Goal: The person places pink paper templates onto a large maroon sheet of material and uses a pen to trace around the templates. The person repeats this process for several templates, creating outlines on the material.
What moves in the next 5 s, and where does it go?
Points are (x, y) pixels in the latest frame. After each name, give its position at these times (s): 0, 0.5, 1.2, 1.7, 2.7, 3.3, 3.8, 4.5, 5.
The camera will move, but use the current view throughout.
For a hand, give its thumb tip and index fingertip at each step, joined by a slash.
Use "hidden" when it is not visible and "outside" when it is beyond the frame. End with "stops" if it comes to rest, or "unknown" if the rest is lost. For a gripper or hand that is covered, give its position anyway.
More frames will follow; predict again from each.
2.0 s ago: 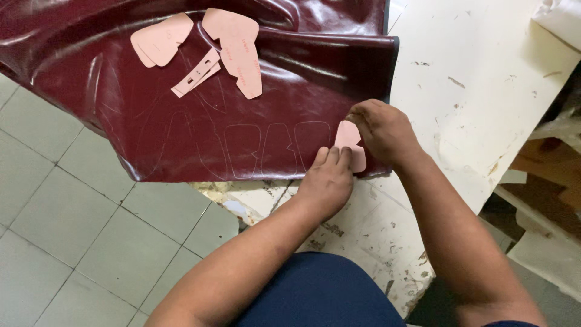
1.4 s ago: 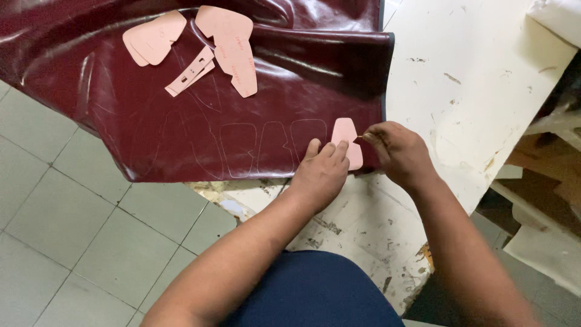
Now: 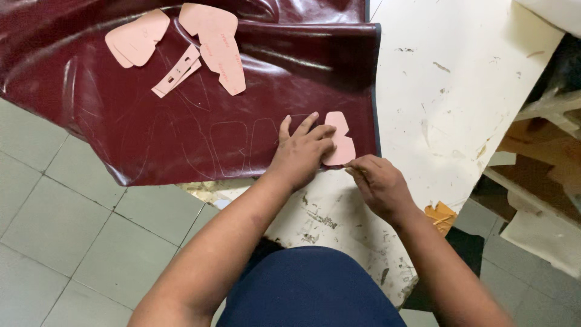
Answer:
small notched pink paper template: (338, 139) (338, 137) (335, 134) (335, 138) (336, 136) (331, 157) (337, 157) (389, 147) (384, 131)
thin tracing pen: (350, 166) (328, 165) (323, 153) (331, 111) (354, 127) (348, 158) (352, 154) hidden hidden
large glossy maroon sheet: (195, 86) (195, 86) (195, 86) (195, 86) (195, 86) (195, 86) (195, 86) (195, 86) (171, 41)
left hand: (319, 152)/(329, 151) (324, 156)/(325, 158) (328, 186)/(330, 179) (337, 163)/(331, 135) (325, 172)/(328, 158) outside unknown
right hand: (350, 171)/(351, 167) (332, 168)/(330, 163) (323, 155)/(325, 153) (332, 111)/(333, 111) (361, 122)/(362, 122) (331, 182)/(351, 152) (330, 180)/(354, 157) (393, 154)/(391, 156) (389, 139)/(386, 139)

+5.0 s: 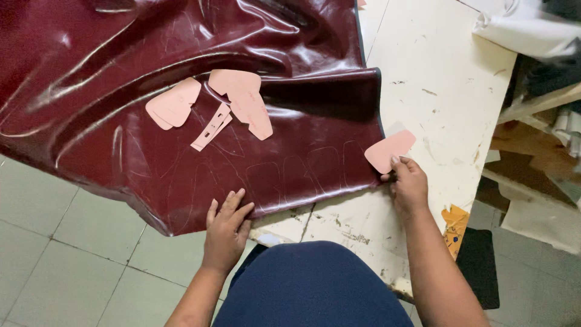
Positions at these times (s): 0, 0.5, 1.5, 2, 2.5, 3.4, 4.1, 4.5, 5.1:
small notched pink paper template: (389, 151) (384, 152) (360, 169) (367, 173) (286, 164) (263, 155) (259, 155) stops
large glossy maroon sheet: (209, 104) (207, 112) (210, 117) (215, 114) (208, 121) stops
tapered pink template with red writing: (251, 114) (251, 114) (253, 132) (204, 123) (205, 127) stops
narrow slotted pink template strips: (212, 127) (212, 127) (212, 127) (195, 142) (187, 153) stops
wide notched pink paper template: (235, 82) (235, 82) (235, 82) (234, 103) (212, 99) stops
left hand: (250, 220)/(252, 206) (247, 218)/(250, 209) (290, 195)/(290, 171) (234, 164)/(230, 141) (250, 171)/(249, 150) (255, 177)/(243, 153) stops
right hand: (396, 157)/(392, 157) (392, 156)/(387, 159) (372, 174)/(370, 173) (380, 180)/(377, 175) (302, 161)/(300, 155) (270, 168)/(271, 150) (272, 161)/(271, 135) stops

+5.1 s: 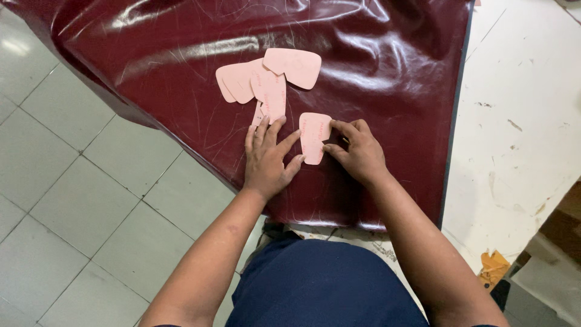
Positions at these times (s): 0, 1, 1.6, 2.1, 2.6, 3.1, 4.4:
thin tracing pen: hidden hidden hidden hidden hidden (310, 126) (303, 109)
left hand: (303, 158)/(299, 132) (290, 152)/(299, 132) (303, 159)/(293, 133) (304, 161)/(300, 139) (306, 161)/(310, 148) (323, 165)/(310, 141) (317, 161)/(313, 146)
right hand: (325, 148)/(334, 121) (324, 152)/(333, 123) (325, 152)/(333, 122) (324, 152)/(333, 122) (325, 149)/(332, 122) (308, 123)/(313, 121) (295, 108)/(296, 110)

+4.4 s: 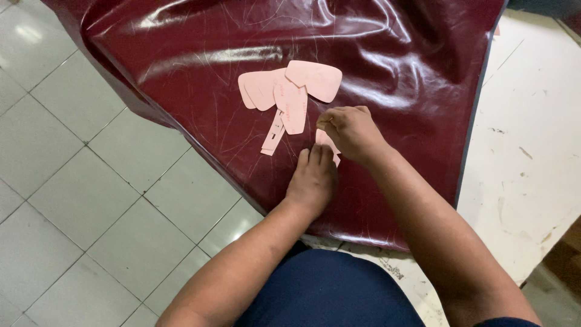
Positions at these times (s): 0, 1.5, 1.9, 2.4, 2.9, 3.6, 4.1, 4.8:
thin tracing pen: (322, 122) (347, 153) (347, 159) (341, 173) (332, 178) (326, 178) (328, 176) (349, 168)
left hand: (330, 173)/(326, 158) (326, 166)/(332, 153) (323, 164)/(330, 155) (324, 168)/(326, 158) (322, 162)/(328, 156) stops
right hand: (315, 121)/(315, 122) (347, 155)/(347, 152) (351, 163)/(347, 159) (344, 177)/(343, 172) (333, 182)/(333, 177) (331, 184)/(329, 179) (330, 180)/(330, 176) (353, 172)/(352, 167)

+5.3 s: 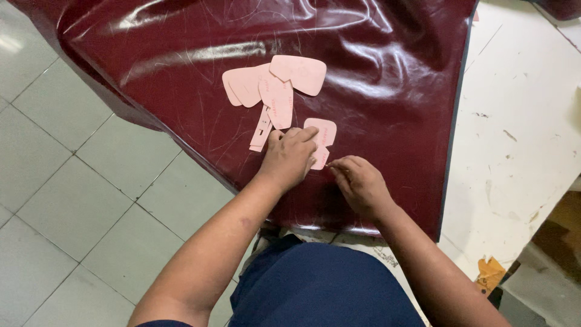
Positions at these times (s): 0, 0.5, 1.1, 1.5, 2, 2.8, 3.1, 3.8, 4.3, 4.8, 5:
small notched pink paper template: (320, 142) (319, 142) (318, 142) (362, 131) (353, 156) (348, 152) stops
thin tracing pen: (330, 165) (318, 166) hidden hidden hidden hidden hidden hidden hidden hidden hidden
left hand: (314, 162)/(314, 151) (304, 150)/(314, 149) (310, 161)/(304, 135) (301, 151)/(298, 135) (335, 178)/(336, 158) (331, 170)/(331, 160) (330, 170)/(330, 159) (330, 170)/(330, 158) (330, 170)/(330, 159) (330, 169)/(330, 160) (329, 171)/(336, 162)
right hand: (334, 171)/(332, 164) (320, 172)/(318, 166) (328, 142)/(334, 122) (374, 142)/(378, 140) (370, 175)/(371, 161) (363, 174)/(364, 158) (363, 175)/(363, 158) (357, 176)/(363, 156) stops

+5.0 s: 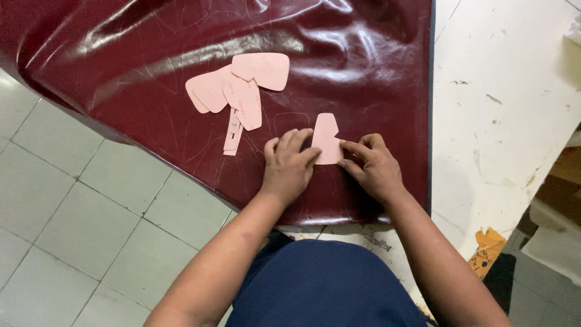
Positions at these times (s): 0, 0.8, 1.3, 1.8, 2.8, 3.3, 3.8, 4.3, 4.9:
thin tracing pen: hidden (309, 143) (320, 113) (335, 106) (344, 137) (347, 157) (344, 162) (324, 165) hidden
left hand: (310, 164)/(316, 153) (336, 189)/(339, 167) (327, 162)/(327, 143) (324, 158)/(328, 137) (320, 156)/(325, 150) (320, 150)/(324, 147) (316, 155)/(321, 149) (313, 148)/(323, 147) (310, 144)/(319, 133)
right hand: (341, 165)/(344, 144) (308, 143)/(311, 142) (317, 111)/(320, 110) (333, 108)/(334, 107) (345, 138)/(345, 135) (351, 160)/(350, 157) (344, 165)/(345, 162) (324, 168)/(325, 164) (325, 140)/(325, 126)

